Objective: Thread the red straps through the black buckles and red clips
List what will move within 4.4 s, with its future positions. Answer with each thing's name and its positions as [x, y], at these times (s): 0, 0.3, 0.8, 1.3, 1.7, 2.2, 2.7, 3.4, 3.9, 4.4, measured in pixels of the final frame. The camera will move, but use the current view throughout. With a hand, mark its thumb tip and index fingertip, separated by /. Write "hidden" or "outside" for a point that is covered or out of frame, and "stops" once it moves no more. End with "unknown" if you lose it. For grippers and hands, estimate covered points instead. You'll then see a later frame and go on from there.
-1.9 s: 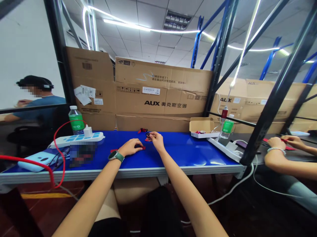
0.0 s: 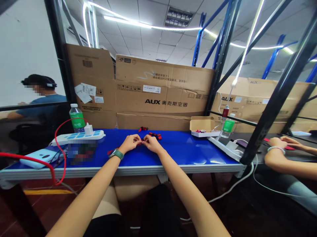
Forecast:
black buckle: [141, 142] [142, 141] [139, 142] [137, 142] [136, 142] [136, 141] [137, 136] [138, 137] stops
left hand: [142, 142]/[140, 143] [141, 141]/[141, 142] [143, 141]/[142, 141] [141, 145]/[141, 143] [140, 144]/[140, 144] [141, 145]/[141, 141] [142, 137]/[141, 135] stops
right hand: [143, 142]/[143, 142] [145, 140]/[144, 142] [141, 141]/[146, 139] [154, 140]/[152, 139] [152, 142]/[151, 142] [157, 136]/[156, 134] [147, 138]/[143, 132] [145, 137]/[142, 136] stops

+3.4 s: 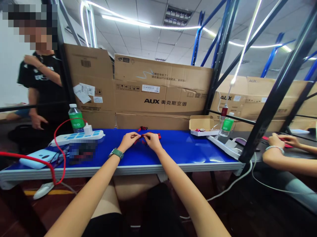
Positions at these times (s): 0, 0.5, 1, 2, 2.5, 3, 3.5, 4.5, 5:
right hand: [144, 137]/[141, 136] [144, 138]/[142, 139] [143, 137]/[141, 136] [144, 140]/[144, 141] [144, 140]/[144, 142] [144, 138]/[143, 139] [141, 137]/[140, 136] [146, 133]/[147, 135] [144, 136]/[148, 133]

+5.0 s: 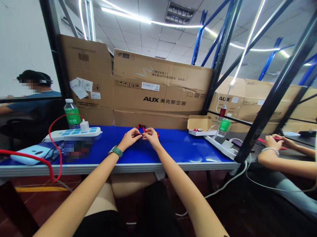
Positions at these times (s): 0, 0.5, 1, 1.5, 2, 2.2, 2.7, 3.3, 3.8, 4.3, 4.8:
left hand: [143, 136]/[139, 134] [142, 136]/[138, 134] [141, 134]/[140, 130] [141, 136]/[140, 133] [142, 138]/[140, 134] [142, 135]/[143, 133] [141, 136]/[141, 136] [140, 134]/[139, 133] [139, 134]/[136, 134] [139, 134]/[139, 135] [135, 133]/[136, 134]

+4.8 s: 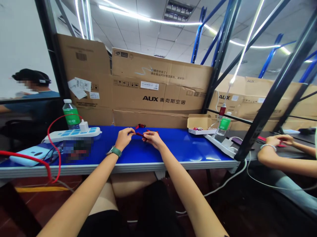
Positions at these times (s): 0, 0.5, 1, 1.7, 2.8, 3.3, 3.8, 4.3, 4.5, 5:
red clip with black buckle: [141, 126] [141, 126] [141, 126] [142, 127] [141, 130] [140, 132] [139, 132] [141, 133] [145, 134] [145, 135]
red clip with black buckle: [157, 134] [157, 134] [157, 134] [158, 133] [163, 136] stops
left hand: [135, 133]/[135, 133] [126, 139]/[134, 134] [129, 137]/[134, 135] [140, 130]/[139, 132] [140, 136]/[142, 132] [138, 136]/[141, 134] [140, 135]/[142, 130] [147, 137]/[146, 130] [148, 139]/[147, 132] [147, 140]/[146, 131]
right hand: [143, 134]/[144, 134] [143, 142]/[140, 137] [161, 129]/[160, 126] [163, 136]/[163, 134] [147, 138]/[144, 133] [145, 139]/[147, 136] [153, 134]/[151, 129] [151, 133]/[149, 131] [153, 134]/[148, 132] [148, 132]/[149, 126]

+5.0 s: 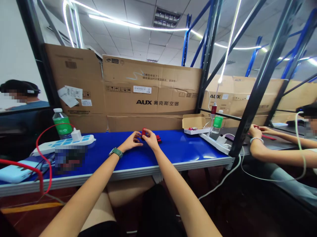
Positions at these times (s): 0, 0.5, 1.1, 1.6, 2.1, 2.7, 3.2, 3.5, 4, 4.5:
red clip with black buckle: [145, 132] [144, 132] [142, 134] [142, 142] [141, 141] [142, 140] [140, 139] [142, 140] [142, 140] [145, 140]
red clip with black buckle: [158, 139] [158, 139] [158, 139] [152, 136] [158, 139] [158, 139] [158, 139] hidden hidden hidden
left hand: [143, 145]/[141, 135] [142, 140]/[141, 138] [143, 142]/[141, 138] [139, 142]/[141, 137] [137, 142]/[143, 141] [138, 142]/[143, 137] [136, 140]/[138, 135] [135, 140]/[137, 137] [137, 141]/[142, 137] [138, 142]/[144, 139]
right hand: [143, 136]/[143, 130] [144, 134]/[143, 129] [144, 136]/[142, 131] [154, 138]/[152, 135] [147, 140]/[144, 136] [142, 144]/[145, 139] unknown

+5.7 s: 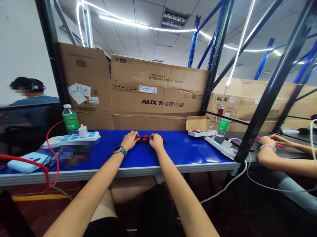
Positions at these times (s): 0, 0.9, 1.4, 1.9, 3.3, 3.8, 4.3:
left hand: [138, 138]/[138, 136] [139, 139]/[143, 135] [138, 140]/[143, 137] [134, 139]/[134, 135] [137, 137]/[138, 138] [140, 135]/[142, 137] [143, 141]/[145, 136]
right hand: [153, 139]/[151, 137] [159, 139]/[158, 136] [159, 141]/[154, 137] [161, 141]/[160, 137] [139, 142]/[141, 138] [143, 139]/[142, 137] [150, 137]/[147, 134]

